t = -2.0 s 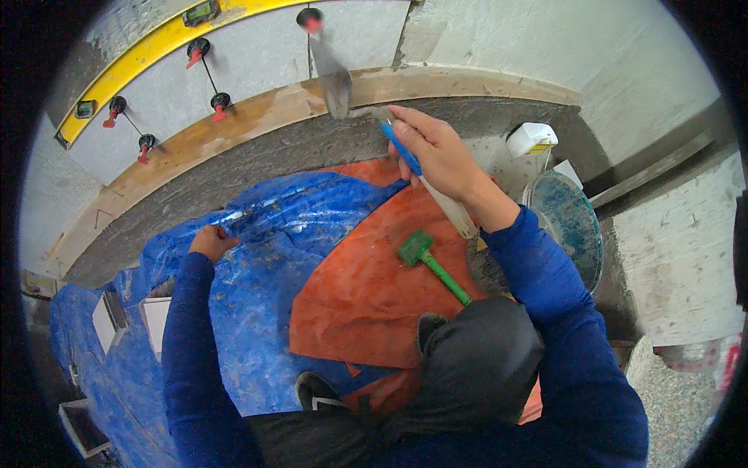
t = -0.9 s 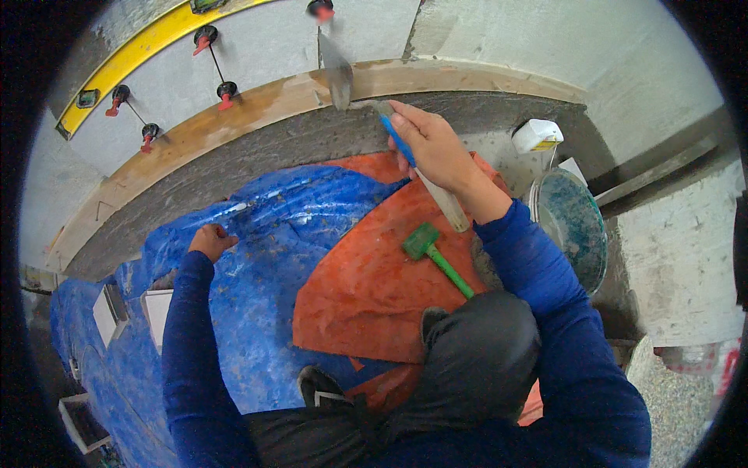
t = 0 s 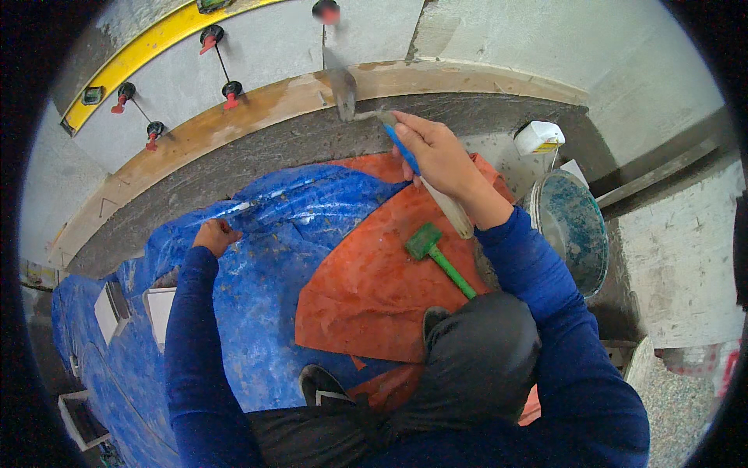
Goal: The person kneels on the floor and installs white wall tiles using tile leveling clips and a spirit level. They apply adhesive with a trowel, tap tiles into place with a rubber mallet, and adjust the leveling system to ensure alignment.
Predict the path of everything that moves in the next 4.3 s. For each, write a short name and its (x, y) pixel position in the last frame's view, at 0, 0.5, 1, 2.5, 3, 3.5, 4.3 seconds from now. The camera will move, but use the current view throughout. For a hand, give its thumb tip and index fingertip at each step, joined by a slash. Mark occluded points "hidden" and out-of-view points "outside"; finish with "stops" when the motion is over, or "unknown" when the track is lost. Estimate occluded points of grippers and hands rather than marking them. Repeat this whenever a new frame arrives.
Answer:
trowel with blue and wooden handle: (397, 143) (418, 168) (473, 224) (474, 244) stops
blue sponge: hidden hidden (541, 244) (555, 238) (557, 243) (469, 92) (323, 46)
left hand: (238, 236)/(224, 236) (240, 232)/(225, 233) (260, 232)/(245, 232) (273, 229)/(258, 227) (252, 234)/(240, 231) (243, 230)/(230, 228) (236, 242)/(222, 244)
right hand: (397, 130)/(391, 119) (424, 155)/(413, 148) (459, 235)/(470, 217) (546, 243)/(548, 232) (553, 235)/(558, 236) (458, 119)/(477, 84) (322, 61)/(328, 36)

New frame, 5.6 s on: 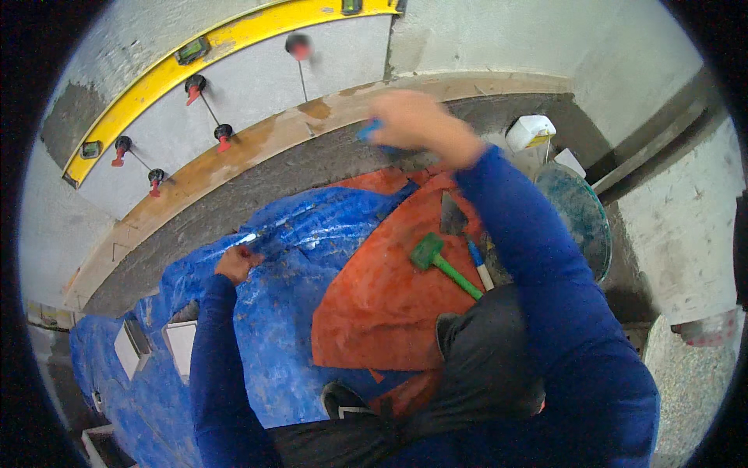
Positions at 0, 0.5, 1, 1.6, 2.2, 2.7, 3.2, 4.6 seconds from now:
blue sponge: (374, 132) (550, 218) stops
black and red tile leveling clip: hidden (296, 203) (308, 135) (302, 127) (310, 117) (317, 95) (312, 95) (303, 93)
left hand: (259, 258)/(250, 261) (301, 190)/(310, 183) (297, 125)/(306, 129) (311, 118)/(316, 118) (316, 128)/(284, 102) (291, 187)/(278, 189) (298, 217)/(281, 200) (290, 93)/(304, 101)
right hand: (384, 131)/(385, 115) (504, 167)/(512, 145) (330, 126)/(339, 112) (317, 141)/(321, 115) (323, 115)/(325, 117) (325, 99)/(330, 100) (317, 101)/(325, 102) (302, 101)/(312, 109)

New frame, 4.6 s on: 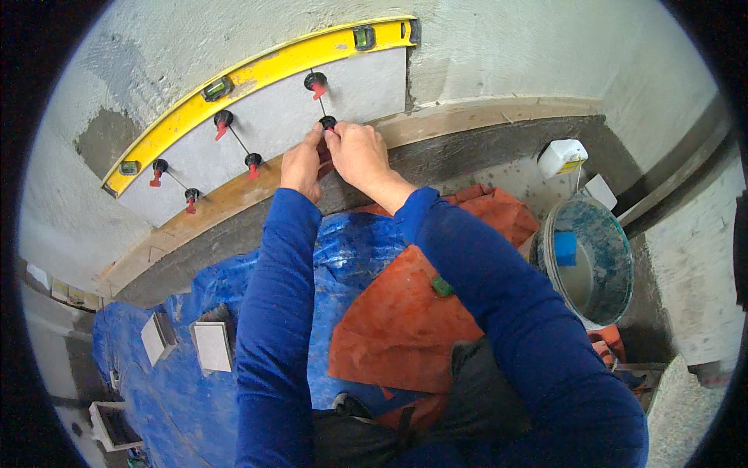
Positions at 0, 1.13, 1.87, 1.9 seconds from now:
right hand: (327, 133)/(338, 140) (329, 136)/(323, 153) stops

